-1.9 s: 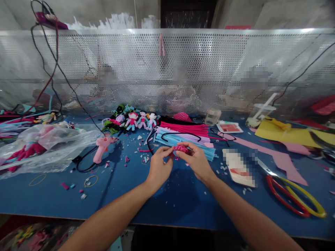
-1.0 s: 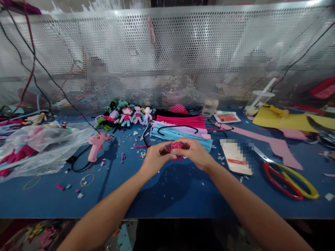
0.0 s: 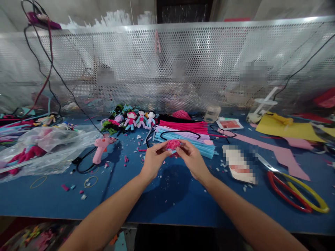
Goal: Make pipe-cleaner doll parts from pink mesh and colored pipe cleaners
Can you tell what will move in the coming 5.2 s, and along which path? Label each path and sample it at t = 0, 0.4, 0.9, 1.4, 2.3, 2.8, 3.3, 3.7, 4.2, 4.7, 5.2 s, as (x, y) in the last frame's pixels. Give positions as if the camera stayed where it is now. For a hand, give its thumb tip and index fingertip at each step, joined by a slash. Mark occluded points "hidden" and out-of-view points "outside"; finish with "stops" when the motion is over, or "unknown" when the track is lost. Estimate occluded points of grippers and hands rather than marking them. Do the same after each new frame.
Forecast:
pink mesh doll part: (173, 146) (175, 146) (170, 145) (167, 145) (172, 144) (171, 145) (165, 143) (168, 144) (163, 143) (167, 149) (171, 151)
black pipe cleaner: (180, 132) (180, 132) (180, 132) (180, 132) (180, 132) (180, 132) (180, 132) (180, 132) (176, 131) (159, 154) (159, 159)
left hand: (173, 151)/(171, 141) (174, 151)/(174, 144) (169, 146)/(164, 147) (170, 147)/(165, 145) (169, 148)/(169, 137) (172, 151)/(170, 139) (168, 147)/(166, 137) (169, 147)/(167, 141) (163, 145)/(163, 136) (169, 146)/(170, 141) (172, 148)/(173, 142)
right hand: (177, 147)/(175, 141) (177, 148)/(176, 143) (171, 155)/(173, 147) (175, 150)/(175, 147) (177, 149)/(180, 149) (178, 149)/(178, 147) (186, 140)/(181, 143) (174, 151)/(172, 144) (184, 133)/(180, 129) (177, 142)/(171, 142) (179, 144)/(177, 144)

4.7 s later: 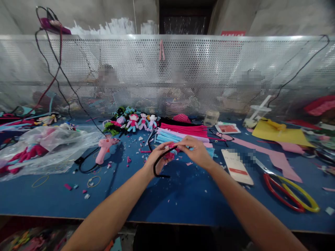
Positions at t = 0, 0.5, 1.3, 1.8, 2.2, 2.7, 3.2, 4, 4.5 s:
pink mesh doll part: (170, 150) (174, 151) (177, 148) (180, 150) (171, 143) (168, 144) (174, 151) (181, 153) (178, 150)
black pipe cleaner: (163, 154) (164, 159) (174, 150) (180, 165) (175, 155) (171, 157) (176, 167) (180, 169) (179, 164)
left hand: (172, 147)/(173, 143) (175, 149)/(176, 144) (175, 152)/(173, 141) (179, 157)/(175, 142) (173, 149)/(169, 138) (171, 148)/(166, 138) (179, 158)/(177, 147) (181, 161)/(181, 147) (178, 155)/(178, 143)
right hand: (180, 144)/(174, 143) (182, 145)/(180, 146) (183, 143)/(182, 145) (180, 145)/(180, 142) (177, 148)/(174, 149) (174, 159)/(171, 162) (185, 154)/(177, 154) (183, 147)/(183, 148) (180, 150)/(180, 149)

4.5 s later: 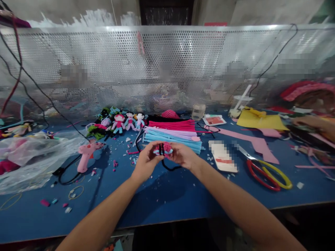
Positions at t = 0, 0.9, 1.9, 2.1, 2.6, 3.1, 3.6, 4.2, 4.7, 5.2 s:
pink mesh doll part: (164, 149) (150, 142) (163, 154) (160, 155) (157, 147) (159, 145) (159, 144) (161, 148) (164, 154) (162, 148)
black pipe cleaner: (164, 163) (158, 149) (164, 152) (161, 154) (158, 145) (159, 145) (159, 143) (161, 148) (162, 153) (162, 146)
left hand: (164, 154)/(162, 142) (151, 144)/(147, 139) (163, 159)/(164, 149) (162, 159)/(163, 149) (162, 154)/(159, 143) (162, 152)/(160, 140) (162, 150)/(159, 140) (164, 154)/(163, 144) (165, 161)/(166, 148) (161, 150)/(160, 143)
right hand: (166, 148)/(166, 147) (165, 143)/(166, 149) (166, 148)/(163, 149) (166, 151)/(159, 152) (167, 156)/(156, 147) (165, 151)/(159, 140) (162, 150)/(161, 139) (166, 148)/(164, 150) (163, 155)/(156, 148) (164, 149)/(157, 141)

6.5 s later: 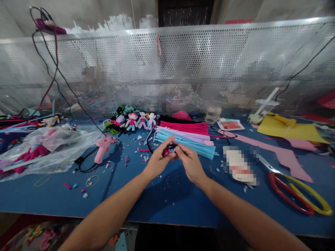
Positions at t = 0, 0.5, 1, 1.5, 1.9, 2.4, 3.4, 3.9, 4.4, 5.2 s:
left hand: (176, 154)/(175, 137) (168, 147)/(167, 138) (171, 149)/(169, 136) (169, 146)/(170, 142) (171, 149)/(170, 138) (173, 154)/(169, 141) (171, 157)/(172, 150) (172, 151)/(175, 138) (172, 149)/(171, 139) (172, 151)/(172, 136)
right hand: (176, 148)/(171, 141) (175, 149)/(172, 139) (173, 152)/(175, 144) (169, 159)/(169, 143) (174, 152)/(172, 141) (176, 150)/(176, 150) (175, 153)/(175, 154) (178, 150)/(178, 152) (178, 155)/(177, 155) (174, 156)/(169, 156)

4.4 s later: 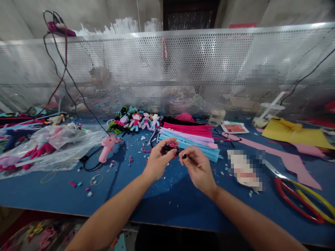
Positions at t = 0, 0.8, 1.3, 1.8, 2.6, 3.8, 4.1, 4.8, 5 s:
pink mesh doll part: (171, 147) (176, 148) (176, 150) (179, 150) (177, 145) (181, 149) (182, 150) (180, 148) (177, 146)
left hand: (177, 150)/(176, 140) (178, 152)/(178, 138) (175, 150)/(176, 137) (178, 156)/(179, 142) (177, 151)/(173, 140) (182, 155)/(178, 145) (182, 158)/(180, 147) (180, 154)/(176, 145) (178, 152)/(175, 143)
right hand: (184, 156)/(183, 157) (179, 157)/(175, 157) (179, 152)/(180, 145) (183, 147)/(180, 144) (182, 150)/(181, 151) (181, 150)/(180, 144) (182, 152)/(180, 146) (183, 146)/(178, 141) (183, 148)/(179, 139)

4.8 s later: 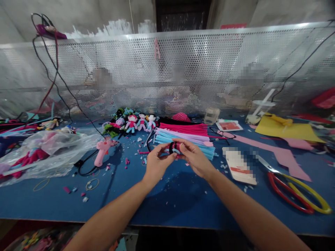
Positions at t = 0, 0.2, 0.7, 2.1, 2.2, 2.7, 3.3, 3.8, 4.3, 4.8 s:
pink mesh doll part: (175, 148) (173, 146) (175, 147) (176, 148) (176, 149) (178, 152) (179, 150) (179, 150) (179, 150) (184, 151)
black pipe cleaner: (172, 148) (170, 145) (171, 146) (174, 147) (173, 149) (175, 151) (177, 148) (176, 149) (177, 149) (181, 150)
bent lilac pipe cleaner: hidden hidden hidden (30, 185) (30, 185) (30, 185) (30, 185) (37, 195) (57, 222) (166, 149)
left hand: (176, 154)/(172, 145) (174, 152)/(171, 143) (171, 149)/(171, 145) (171, 151)/(170, 146) (171, 156)/(172, 148) (45, 181)/(24, 174) (31, 194)/(23, 194) unknown
right hand: (178, 146)/(173, 141) (178, 148)/(174, 139) (175, 149)/(173, 140) (172, 154)/(172, 143) (171, 154)/(172, 144) (171, 156)/(172, 148) (173, 153)/(174, 147) (173, 154)/(173, 147) (172, 153)/(172, 148) (178, 153)/(179, 148)

